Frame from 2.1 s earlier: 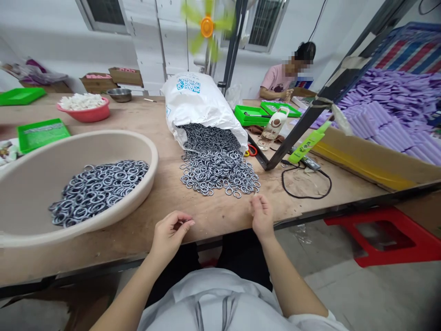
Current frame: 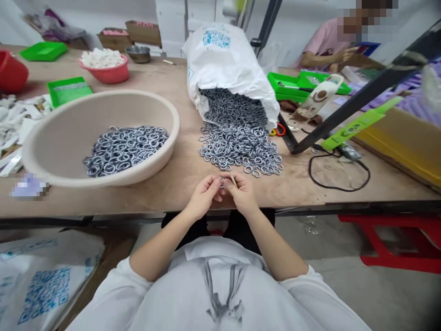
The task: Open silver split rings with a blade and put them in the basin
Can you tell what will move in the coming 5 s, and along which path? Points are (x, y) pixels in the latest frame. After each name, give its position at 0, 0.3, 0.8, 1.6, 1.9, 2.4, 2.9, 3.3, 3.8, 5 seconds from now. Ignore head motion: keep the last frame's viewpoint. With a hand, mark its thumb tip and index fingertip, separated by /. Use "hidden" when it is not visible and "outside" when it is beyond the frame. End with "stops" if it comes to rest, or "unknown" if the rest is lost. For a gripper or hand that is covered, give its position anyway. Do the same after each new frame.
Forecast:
small blade with cream handle: (233, 179) (231, 177) (226, 180) (232, 173) (229, 169) (228, 173) (222, 182) (214, 186) (211, 189) (228, 188)
silver split ring: (222, 184) (222, 182) (220, 183) (222, 188) (211, 184) (210, 190) (210, 196) (201, 195) (199, 195) (212, 205)
silver split ring: hidden hidden hidden hidden hidden (218, 183) (213, 180) (205, 184) (204, 182) (215, 187)
left hand: (223, 180)/(221, 187) (225, 185)/(219, 188) (227, 189)/(221, 193) (223, 189)/(216, 194) (214, 180)/(208, 183) (217, 180)/(214, 187) (212, 178)/(214, 190) (202, 170)/(204, 193) (203, 170)/(203, 192) (214, 179)/(215, 191)
right hand: (222, 180)/(220, 177) (222, 179)/(220, 178) (223, 181)/(219, 181) (229, 176)/(229, 181) (228, 172)/(229, 171) (219, 177)/(220, 183) (213, 181)/(208, 179) (212, 188)/(213, 192) (206, 194)/(214, 198) (216, 191)/(217, 195)

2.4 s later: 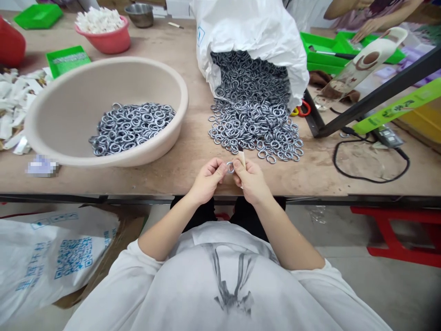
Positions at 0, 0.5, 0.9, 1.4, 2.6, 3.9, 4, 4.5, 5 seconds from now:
small blade with cream handle: (242, 156) (235, 167) (226, 171) (222, 174) (241, 174) (258, 158) (263, 155) (262, 158) (256, 160)
silver split ring: (221, 174) (221, 181) (211, 179) (210, 180) (223, 190) (220, 204) (217, 200) (212, 187) hidden
silver split ring: (230, 167) (224, 164) (216, 167) (215, 165) (226, 172) (227, 186) (223, 181) (215, 178) hidden
left hand: (230, 164)/(225, 172) (224, 162)/(225, 175) (213, 152)/(214, 177) (215, 152)/(213, 176) (227, 163)/(226, 175) (230, 168)/(221, 188) (227, 166)/(219, 186) (224, 160)/(220, 168) (228, 164)/(219, 170)
right hand: (232, 160)/(232, 167) (225, 165)/(219, 162) (224, 172)/(224, 177) (217, 178)/(225, 183) (228, 176)/(228, 180) (253, 158)/(255, 170) (255, 158)/(258, 166) (258, 160)/(258, 160) (247, 165)/(249, 170)

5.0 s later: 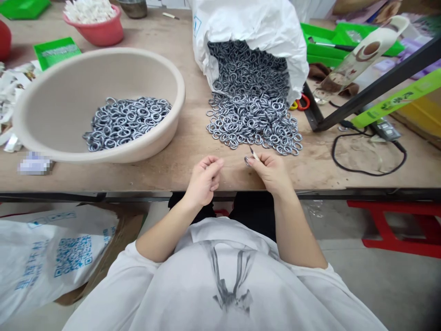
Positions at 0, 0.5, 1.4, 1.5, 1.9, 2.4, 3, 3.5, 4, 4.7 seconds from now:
small blade with cream handle: (254, 154) (245, 164) (238, 161) (238, 171) (230, 178) (235, 170) (242, 143) (246, 162) (230, 173) (248, 150)
silver split ring: (247, 160) (231, 167) (223, 171) (221, 169) (223, 168) (226, 170) (205, 164) hidden hidden hidden
silver split ring: hidden hidden hidden hidden hidden hidden hidden (233, 162) (223, 166) (227, 175)
left hand: (227, 159)/(218, 165) (232, 159)/(233, 173) (223, 157)/(222, 177) (220, 154)/(220, 177) (223, 154)/(220, 176) (229, 163)/(222, 179) (203, 156)/(206, 154) (235, 156)/(229, 168) (225, 154)/(220, 171) (232, 163)/(223, 179)
right hand: (246, 160)/(248, 165) (236, 165)/(235, 168) (236, 168)/(231, 167) (230, 175)/(232, 178) (222, 182)/(232, 190) (227, 170)/(229, 167) (237, 147)/(241, 152) (230, 169)/(236, 170) (226, 176)/(234, 182) (242, 151)/(243, 165)

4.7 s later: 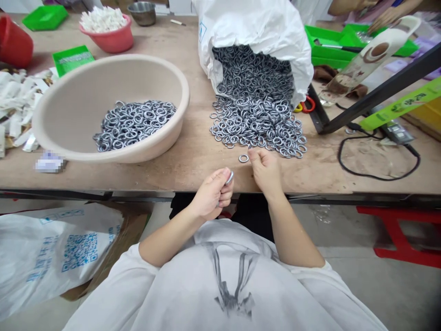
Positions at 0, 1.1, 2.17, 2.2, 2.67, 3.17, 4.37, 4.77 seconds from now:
small blade with cream handle: (251, 152) (253, 152) (235, 167) (237, 162) (247, 158) (265, 156) (262, 157) (253, 155)
silver split ring: (229, 177) (211, 173) hidden hidden hidden hidden hidden hidden
silver split ring: (243, 158) (238, 158) (227, 170) (229, 172) (114, 91) hidden hidden hidden
silver split ring: hidden hidden hidden hidden hidden hidden (221, 142) (244, 151)
left hand: (234, 164)/(225, 180) (220, 152)/(217, 162) (233, 163)/(225, 177) (235, 165)/(227, 179) (133, 92)/(103, 60) (242, 116)/(231, 115) (230, 140)/(229, 140) (250, 155)/(241, 150)
right hand: (245, 153)/(246, 167) (240, 151)/(237, 161) (232, 167)/(237, 178) (234, 164)/(238, 176) (243, 159)/(245, 169) (261, 157)/(260, 166) (259, 157)/(257, 166) (241, 156)/(242, 146)

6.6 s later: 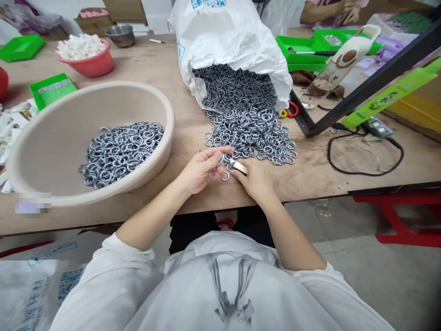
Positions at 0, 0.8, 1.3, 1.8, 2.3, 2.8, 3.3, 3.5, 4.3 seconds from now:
small blade with cream handle: (238, 165) (235, 181) (227, 189) (229, 178) (226, 173) (227, 183) (227, 195) (225, 195) (231, 166)
silver split ring: (225, 176) (221, 180) (222, 181) (221, 184) (195, 184) hidden hidden hidden hidden
silver split ring: hidden hidden hidden hidden (219, 179) (220, 184) (219, 189) (218, 189) (197, 190)
left hand: (226, 153)/(228, 158) (228, 179)/(227, 190) (223, 173)/(220, 188) (225, 181)/(221, 194) (196, 175)/(201, 176) (220, 180)/(221, 190) (220, 180)/(217, 193) (220, 181)/(217, 194) (199, 177)/(198, 190)
right hand: (232, 167)/(234, 165) (226, 186)/(224, 181) (222, 193)/(231, 200) (228, 178)/(232, 188) (218, 178)/(219, 176) (221, 185)/(219, 181) (222, 197)/(230, 205) (223, 198)/(231, 206) (229, 169)/(230, 168)

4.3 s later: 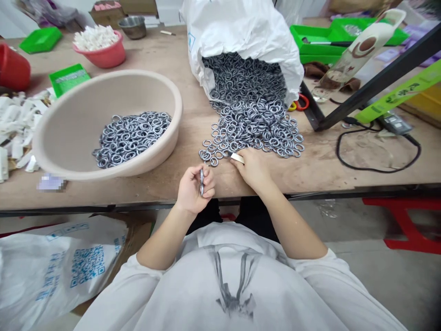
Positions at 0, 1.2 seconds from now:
small blade with cream handle: (236, 157) (239, 167)
left hand: (204, 163)/(203, 176) (232, 172)/(229, 187)
right hand: (233, 160)/(235, 159) (237, 174)/(235, 174)

